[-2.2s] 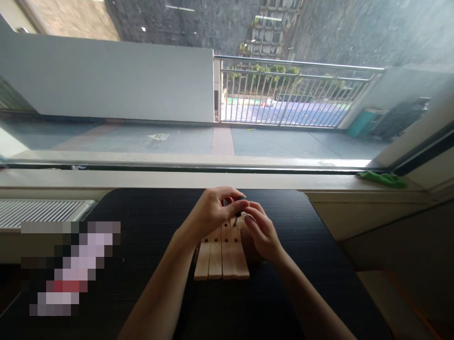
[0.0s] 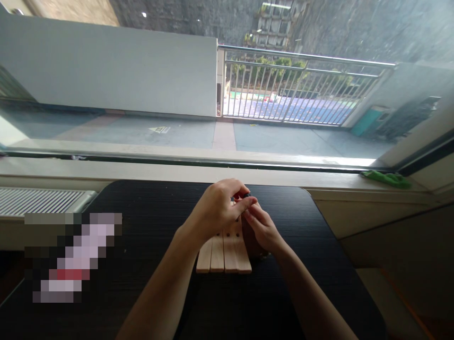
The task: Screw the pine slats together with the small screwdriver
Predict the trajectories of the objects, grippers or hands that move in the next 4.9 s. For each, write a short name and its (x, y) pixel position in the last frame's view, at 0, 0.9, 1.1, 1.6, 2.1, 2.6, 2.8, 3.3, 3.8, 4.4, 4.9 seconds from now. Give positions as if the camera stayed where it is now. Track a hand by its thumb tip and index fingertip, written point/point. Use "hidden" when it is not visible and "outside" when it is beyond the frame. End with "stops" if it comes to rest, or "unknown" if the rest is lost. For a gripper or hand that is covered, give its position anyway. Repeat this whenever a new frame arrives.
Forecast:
left hand: (254, 200)/(250, 198) (256, 200)/(255, 193) (257, 201)/(253, 190) (252, 199)/(247, 195) (253, 199)/(253, 194) (250, 196)/(253, 192) (249, 196)/(253, 192) (253, 197)/(251, 187) (250, 198)/(246, 194) (249, 198)/(252, 193) (251, 202)/(248, 189)

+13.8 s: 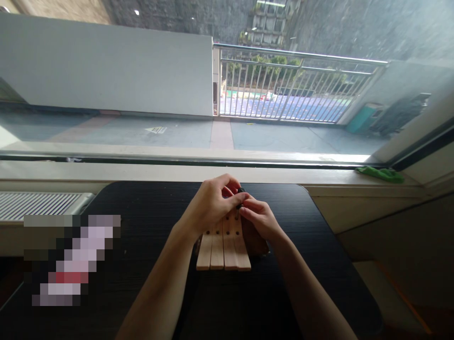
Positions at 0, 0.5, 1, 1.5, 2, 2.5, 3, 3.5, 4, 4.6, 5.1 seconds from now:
right hand: (239, 209)/(232, 206) (242, 209)/(234, 204) (241, 209)/(232, 205) (239, 208)/(230, 204) (238, 210)/(231, 205) (238, 211)/(234, 204) (239, 211)/(250, 206) (242, 207)/(245, 203) (242, 206)/(235, 201) stops

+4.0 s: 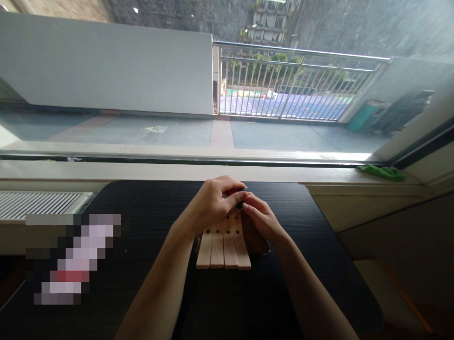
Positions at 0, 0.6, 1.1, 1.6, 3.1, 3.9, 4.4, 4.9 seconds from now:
left hand: (247, 194)/(250, 191) (249, 195)/(249, 189) (251, 199)/(243, 196) (250, 196)/(243, 198) (247, 194)/(245, 195) (245, 192)/(242, 187) stops

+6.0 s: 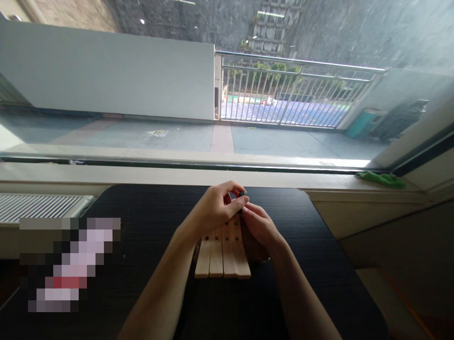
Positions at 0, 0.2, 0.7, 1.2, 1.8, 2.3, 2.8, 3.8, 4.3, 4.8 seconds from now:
left hand: (248, 199)/(246, 195) (247, 198)/(244, 193) (248, 202)/(240, 198) (249, 204)/(244, 202) (247, 203)/(247, 196) (247, 201)/(238, 199) (248, 204)/(245, 199) (245, 209)/(240, 211) (245, 207)/(236, 210) (254, 198)/(232, 203)
right hand: (241, 208)/(231, 206) (241, 208)/(231, 205) (239, 212)/(231, 203) (240, 212)/(232, 206) (239, 212)/(231, 204) (238, 213)/(230, 208) (239, 215)/(233, 206) (251, 198)/(246, 194) (238, 214)/(232, 209) (237, 213)/(231, 215)

